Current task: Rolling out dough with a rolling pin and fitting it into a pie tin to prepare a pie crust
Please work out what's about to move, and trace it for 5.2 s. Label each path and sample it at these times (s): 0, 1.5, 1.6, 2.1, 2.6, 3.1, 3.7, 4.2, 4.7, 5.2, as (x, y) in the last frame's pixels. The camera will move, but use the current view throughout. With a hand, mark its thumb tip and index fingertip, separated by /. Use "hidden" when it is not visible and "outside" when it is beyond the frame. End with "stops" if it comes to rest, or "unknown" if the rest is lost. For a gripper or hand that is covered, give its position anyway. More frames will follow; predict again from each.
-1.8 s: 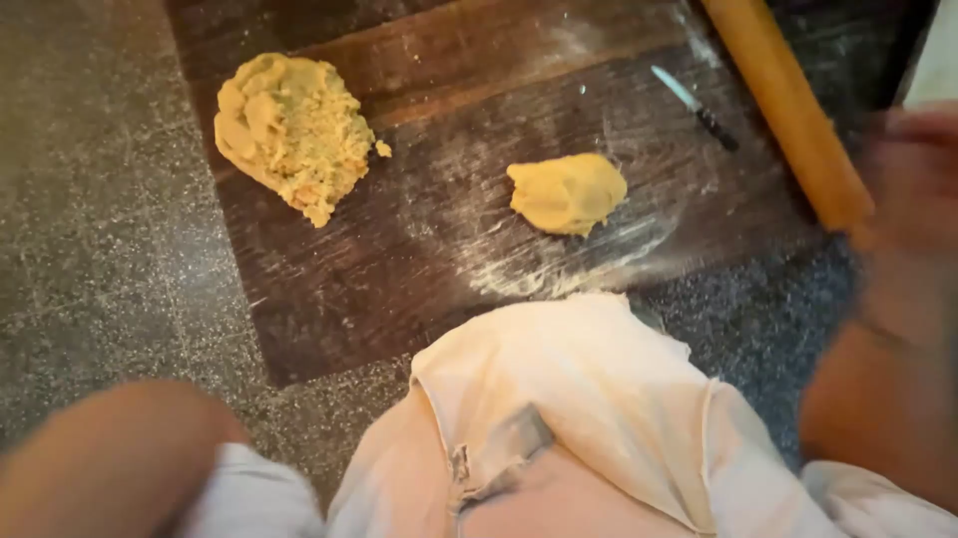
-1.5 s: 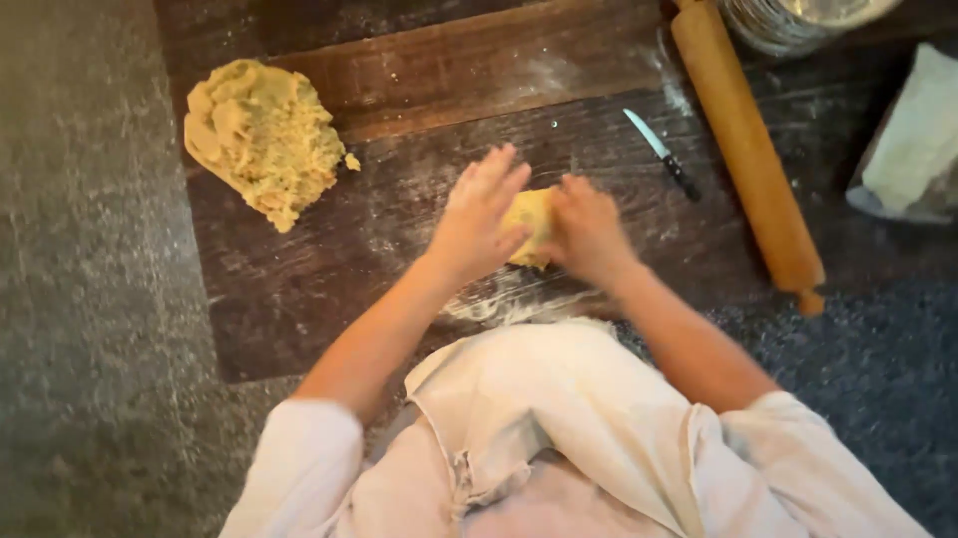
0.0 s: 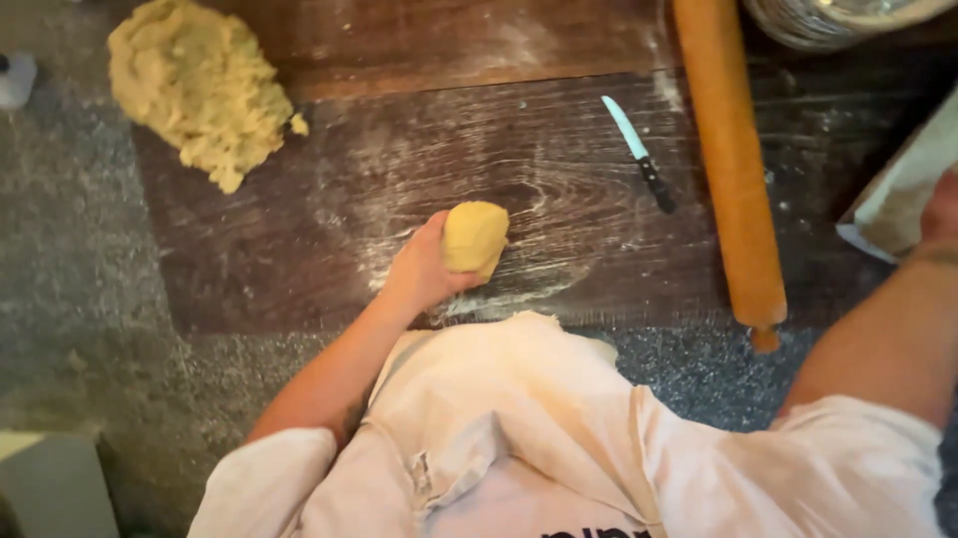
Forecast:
small piece of yellow dough: (474, 239) (468, 218) (472, 214) (485, 198) (495, 214) (476, 203) (477, 209) (486, 211) (484, 222) (483, 222)
left hand: (482, 279)/(453, 212) (515, 264)/(522, 213) (520, 251)/(530, 203) (513, 220)/(531, 186) (471, 184)/(456, 173) (500, 226)/(492, 177) (506, 233)/(499, 178) (539, 255)/(556, 198) (542, 247)/(557, 207) (543, 247)/(556, 207)
right hand: (865, 125)/(881, 113) (459, 265)/(470, 213) (461, 260)/(474, 210) (456, 247)/(474, 203) (524, 211)/(542, 189) (486, 227)/(497, 178) (480, 234)/(493, 174) (712, 220)/(724, 201) outside (890, 227)/(892, 224)

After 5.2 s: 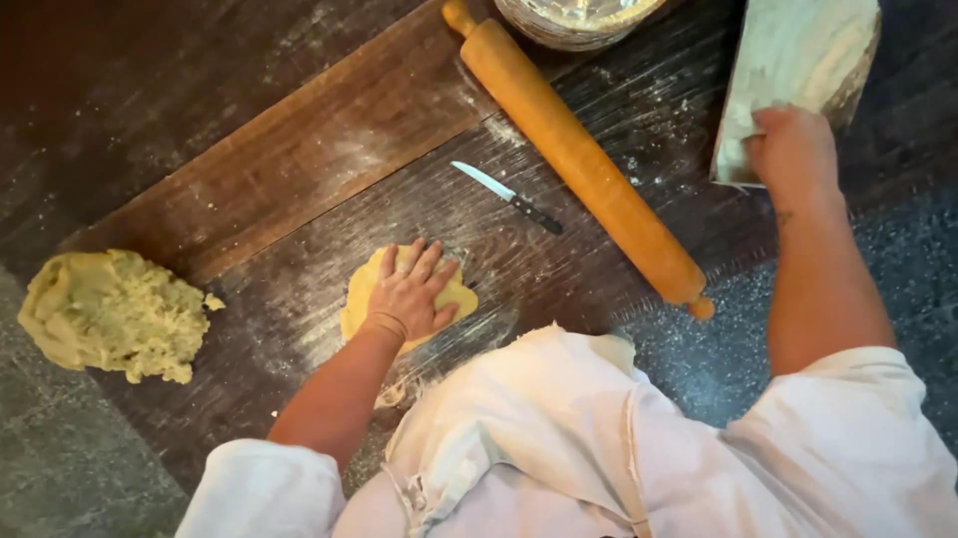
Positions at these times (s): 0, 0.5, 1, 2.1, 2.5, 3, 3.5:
small piece of yellow dough: (404, 297) (414, 273) stops
wooden rolling pin: (581, 161) (581, 161) (581, 161) (582, 153) (411, 306) (419, 304) (432, 305)
small black-handled knife: (509, 197) (509, 197) (509, 197) (509, 197) (509, 197) (502, 197) (469, 185)
left hand: (457, 305)/(455, 261) (342, 292)/(340, 262) (330, 409)/(328, 401) (365, 398)/(365, 386) (262, 387)/(267, 369) (260, 364)/(264, 357) (280, 366)/(291, 369)
right hand: (761, 142)/(764, 136) (703, 111)/(706, 146) (651, 110)/(639, 127) (572, 200)/(596, 133) (441, 330)/(411, 295) (548, 195)/(569, 181) (553, 201)/(554, 217)

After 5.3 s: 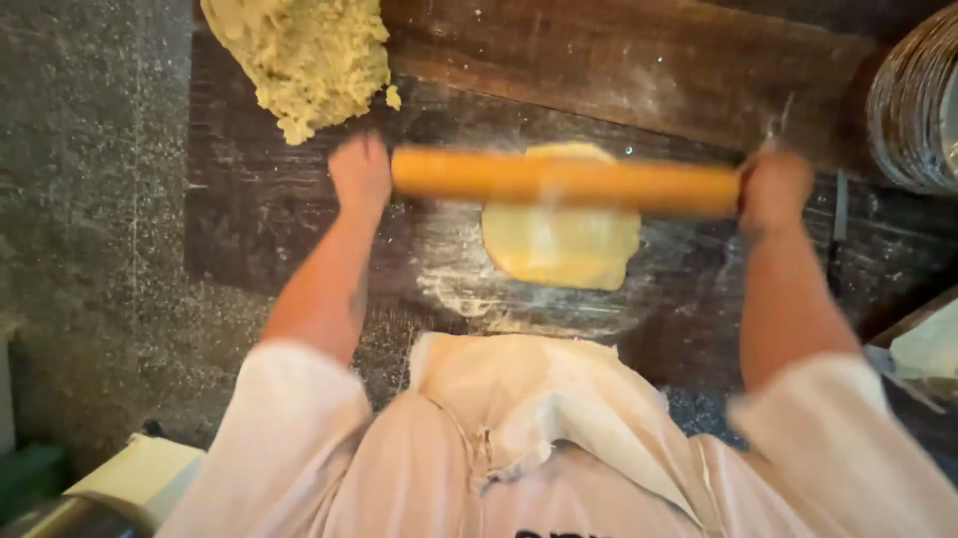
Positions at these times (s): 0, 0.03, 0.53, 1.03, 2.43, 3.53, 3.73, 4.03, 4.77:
small piece of yellow dough: (561, 218) (561, 218) (561, 218) (561, 218) (561, 218) (563, 225) (567, 228) (504, 217) (586, 222)
wooden rolling pin: (566, 181) (569, 160) (564, 152) (558, 200) (546, 299) (700, 288) (732, 317) (739, 324) (567, 248)
left hand: (370, 133)/(374, 155) (370, 113)/(376, 135) (368, 95)/(373, 106) (369, 161)/(374, 177) (376, 253)/(378, 268) (562, 144)/(563, 112) (586, 162)/(579, 132) (434, 174)/(426, 169) (380, 185)/(382, 184)
right hand: (752, 184)/(746, 180) (756, 172)/(749, 160) (757, 139)/(761, 152) (756, 177)/(733, 202) (722, 313)/(703, 327) (674, 315)/(714, 280) (705, 336)/(743, 320) (707, 344)/(742, 337) (614, 267)/(634, 263)

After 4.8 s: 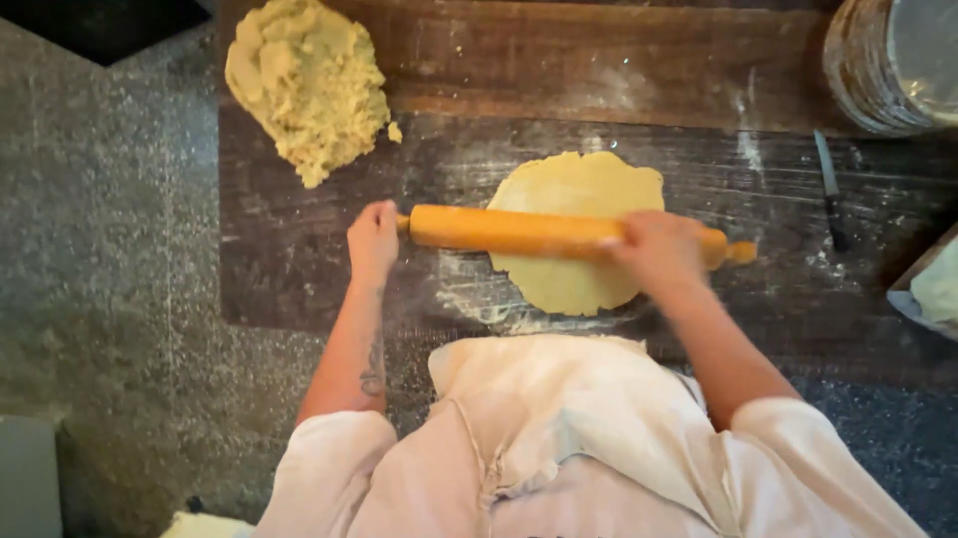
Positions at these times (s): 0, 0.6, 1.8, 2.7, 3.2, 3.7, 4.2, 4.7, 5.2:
wooden rolling pin: (569, 236) (571, 179) (566, 243) (564, 245) (568, 164) (567, 208) (558, 283) (717, 232) (769, 250)
left hand: (389, 205)/(390, 207) (395, 145)/(396, 164) (390, 216)/(395, 236) (390, 232)/(393, 240) (382, 173)/(384, 185) (385, 195)/(390, 213) (391, 265)/(397, 280) (529, 144)/(514, 113) (556, 153)/(549, 148)
right hand: (616, 246)/(635, 240) (754, 147)/(745, 165) (729, 230)/(726, 248) (727, 214)/(727, 227) (736, 141)/(735, 152) (735, 180)/(731, 192) (718, 261)/(725, 286) (687, 250)/(729, 200) (640, 290)/(667, 263)

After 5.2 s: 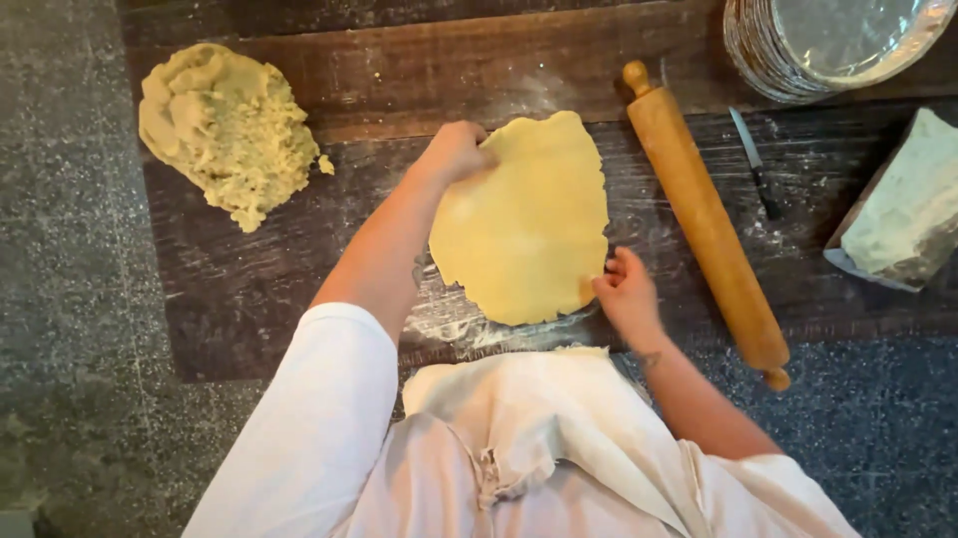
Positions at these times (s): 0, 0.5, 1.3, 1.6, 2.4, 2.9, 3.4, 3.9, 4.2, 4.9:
small piece of yellow dough: (522, 218) (487, 244) (500, 222) (507, 208) stops
wooden rolling pin: (708, 227) (708, 227) (692, 229) (507, 249) (501, 173) (485, 134) (520, 285) (466, 159) (463, 150) (515, 261)
left hand: (494, 161)/(488, 156) (415, 244)/(415, 249) (447, 290)/(445, 296) (334, 226)/(336, 228) (330, 185)/(333, 195) (309, 172)/(319, 178) (356, 324)/(365, 334) (304, 220)/(318, 236) (299, 218)/(314, 232) (349, 309)/(360, 324)
right hand: (598, 283)/(620, 252) (562, 260)/(566, 252) (669, 241)/(701, 203) (505, 277)/(499, 221) (659, 114)/(658, 129) (638, 52)/(637, 64) (657, 209)/(657, 221) (592, 61)/(596, 75) (598, 34)/(610, 67) (646, 178)/(654, 193)

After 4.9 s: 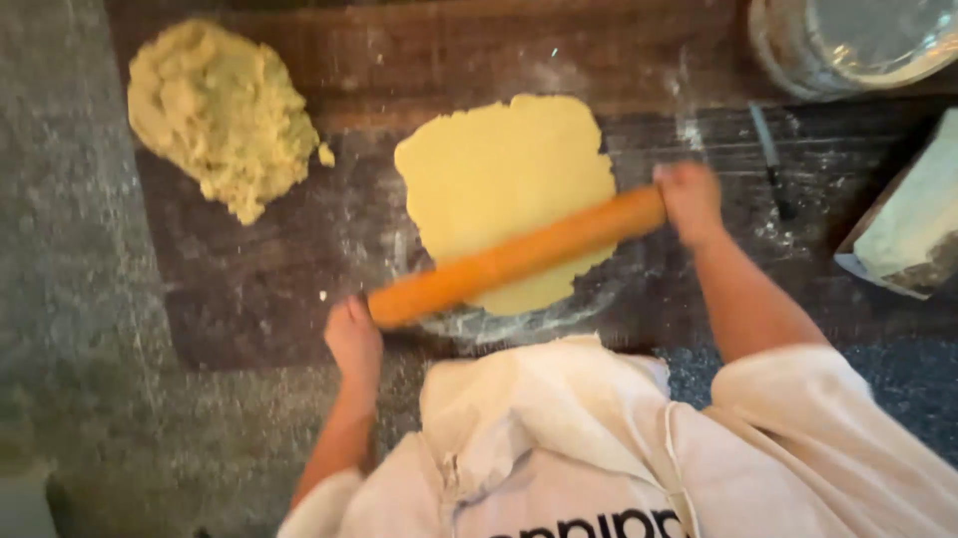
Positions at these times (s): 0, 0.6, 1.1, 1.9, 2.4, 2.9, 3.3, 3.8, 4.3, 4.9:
small piece of yellow dough: (509, 202) (509, 202) (509, 202) (509, 207) (531, 202) stops
wooden rolling pin: (518, 257) (570, 243) (726, 235) (726, 214) (724, 219) (572, 245) (545, 268) (534, 221) (503, 126) (562, 309)
left hand: (349, 303)/(360, 318) (368, 232)/(353, 201) (464, 171)/(441, 135) (436, 183)/(432, 182) (459, 255)/(465, 256) (352, 237)/(360, 237) (380, 269)/(382, 271) (366, 231)/(368, 240) (320, 154)/(331, 182) (398, 334)/(402, 346)
right hand: (656, 174)/(663, 189) (570, 276)/(568, 221) (699, 243)/(739, 228) (595, 199)/(598, 192) (675, 186)/(742, 125) (504, 272)/(493, 235) (708, 219)/(703, 241) (696, 162)/(700, 176) (668, 39)/(676, 64) (716, 240)/(715, 258)

